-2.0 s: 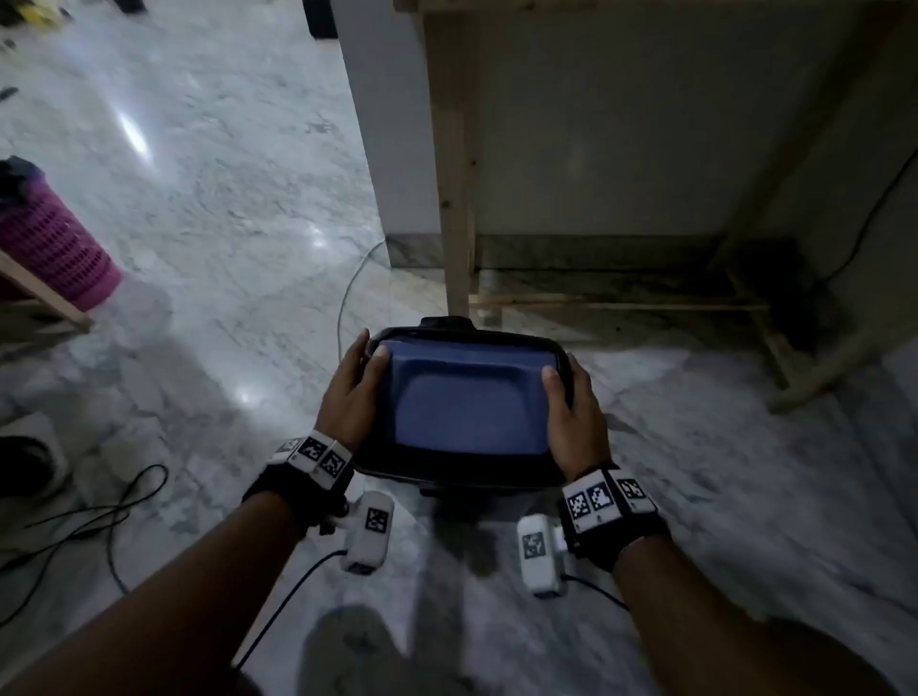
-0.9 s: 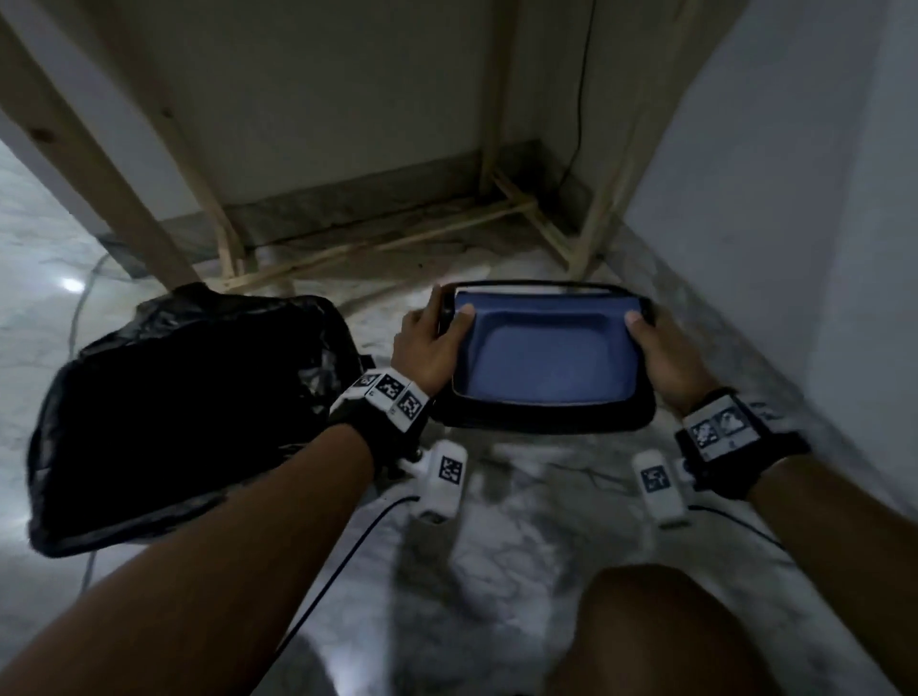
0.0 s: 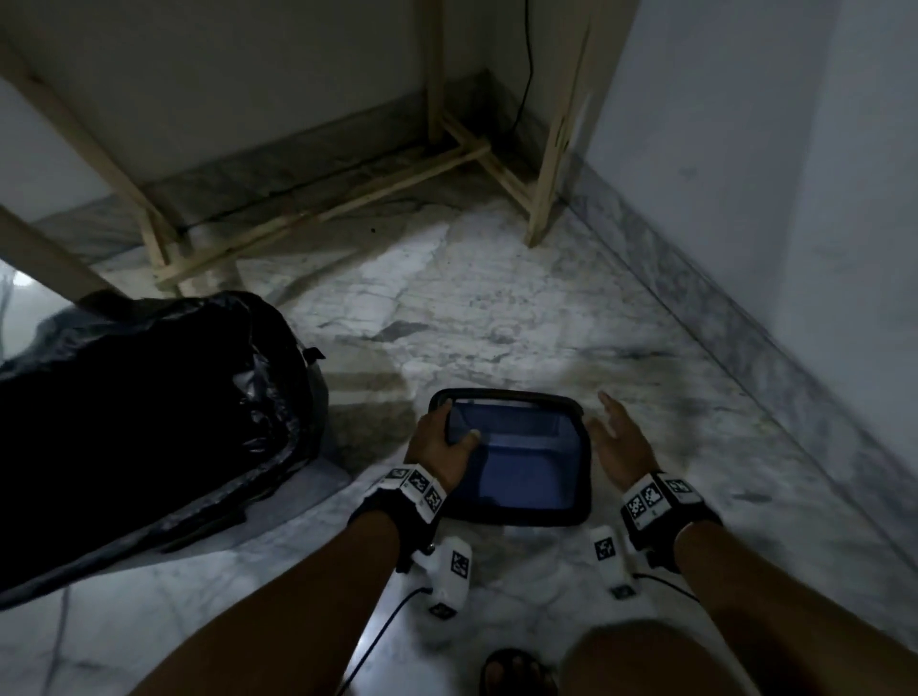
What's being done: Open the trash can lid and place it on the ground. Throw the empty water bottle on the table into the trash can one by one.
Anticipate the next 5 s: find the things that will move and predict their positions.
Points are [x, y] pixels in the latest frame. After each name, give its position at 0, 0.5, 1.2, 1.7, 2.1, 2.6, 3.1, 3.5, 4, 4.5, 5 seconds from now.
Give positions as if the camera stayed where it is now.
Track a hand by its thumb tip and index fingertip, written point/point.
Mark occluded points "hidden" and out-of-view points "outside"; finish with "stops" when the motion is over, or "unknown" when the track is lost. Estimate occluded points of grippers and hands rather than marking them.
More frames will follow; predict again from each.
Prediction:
blue trash can lid with black rim: [512, 456] [495, 422] stops
bottle with blue label and white cap: hidden outside outside outside outside hidden outside [149, 430] hidden hidden hidden
left hand: [480, 428]/[452, 402] outside unknown
right hand: [586, 413]/[599, 390] outside unknown

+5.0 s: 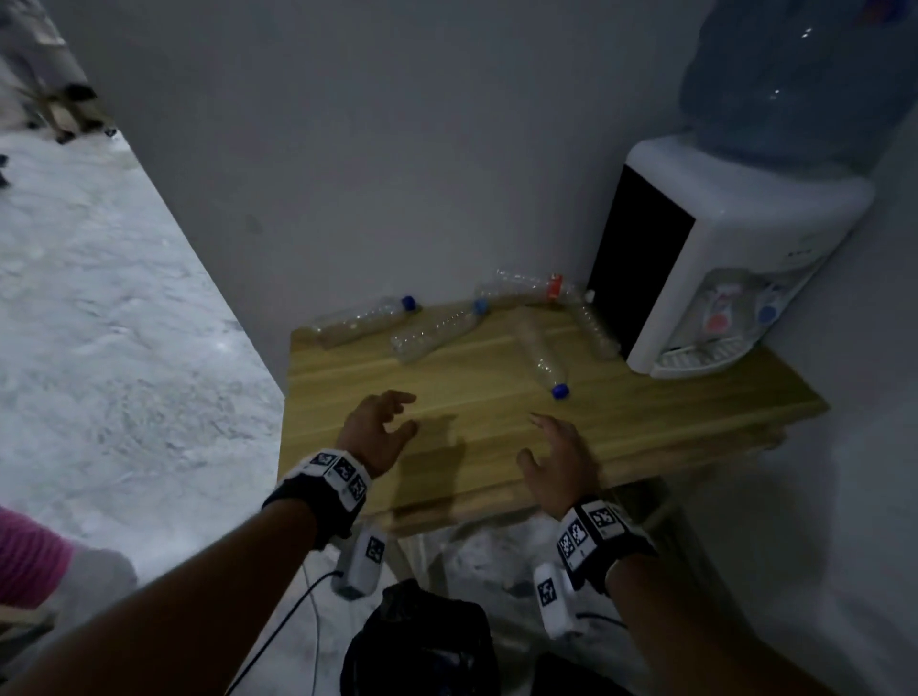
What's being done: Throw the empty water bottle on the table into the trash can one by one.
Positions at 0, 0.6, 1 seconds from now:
left hand: [417, 422]/[415, 402] [439, 358]/[434, 319] [431, 372]/[431, 329]
right hand: [524, 449]/[527, 418] [526, 379]/[530, 335] [531, 384]/[526, 337]

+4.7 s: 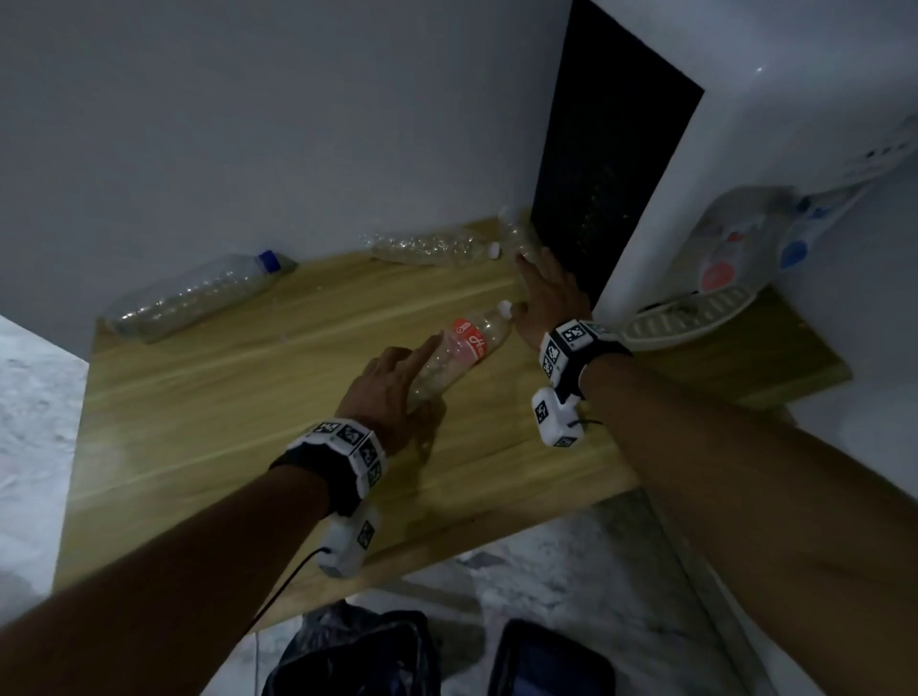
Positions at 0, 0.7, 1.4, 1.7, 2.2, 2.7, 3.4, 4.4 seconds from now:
bottle with red label and white cap: [458, 353] [355, 436] outside outside hidden hidden hidden hidden
clear bottle with white cap: [525, 251] [529, 353] outside outside hidden hidden hidden hidden
large clear bottle with dark blue cap: [192, 296] [192, 296] [192, 296] [192, 296] [192, 296] [192, 296] [192, 296] [205, 346]
small clear bottle with white cap: [433, 247] [433, 247] [433, 247] [433, 247] [433, 247] [433, 247] [433, 247] [398, 292]
left hand: [435, 405]/[433, 332] [324, 530]/[292, 449] outside outside outside outside [166, 370]/[147, 328] [202, 391]/[171, 335]
right hand: [512, 305]/[519, 258] [501, 468]/[521, 386] outside outside outside outside/[277, 695] [375, 332]/[398, 287] [420, 337]/[416, 279]

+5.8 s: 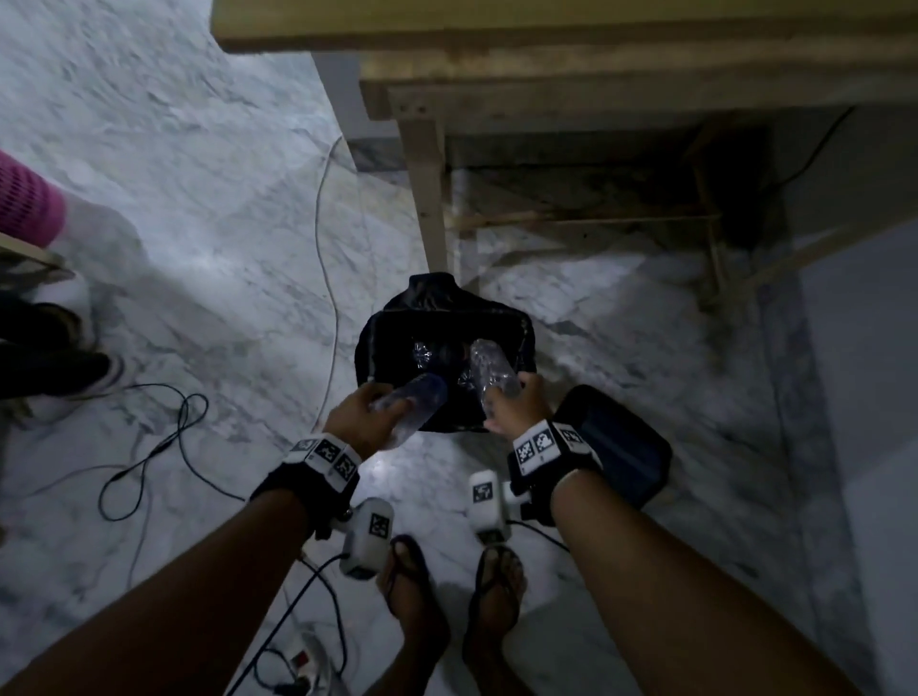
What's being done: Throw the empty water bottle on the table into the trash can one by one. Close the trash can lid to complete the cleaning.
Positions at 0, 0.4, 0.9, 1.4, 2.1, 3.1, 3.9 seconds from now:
blue trash can lid with black rim: [617, 443] [617, 443] [617, 443] [602, 451] [606, 442] [442, 337] [454, 343]
large clear bottle with dark blue cap: [410, 406] [425, 387] [425, 387] hidden hidden hidden hidden
small clear bottle with white cap: [493, 373] [475, 379] [475, 379] [475, 379] [475, 379] hidden hidden
left hand: [417, 398]/[401, 393] [437, 403]/[425, 396] [513, 496]/[520, 482] [582, 450]/[577, 427] [593, 430]/[596, 407] [375, 359]/[362, 324] [386, 359]/[372, 325]
right hand: [487, 383]/[510, 374] [494, 393]/[508, 383] [647, 506]/[661, 495] [660, 489]/[672, 491] [667, 477]/[685, 473] [495, 348]/[517, 326] [504, 358]/[527, 335]

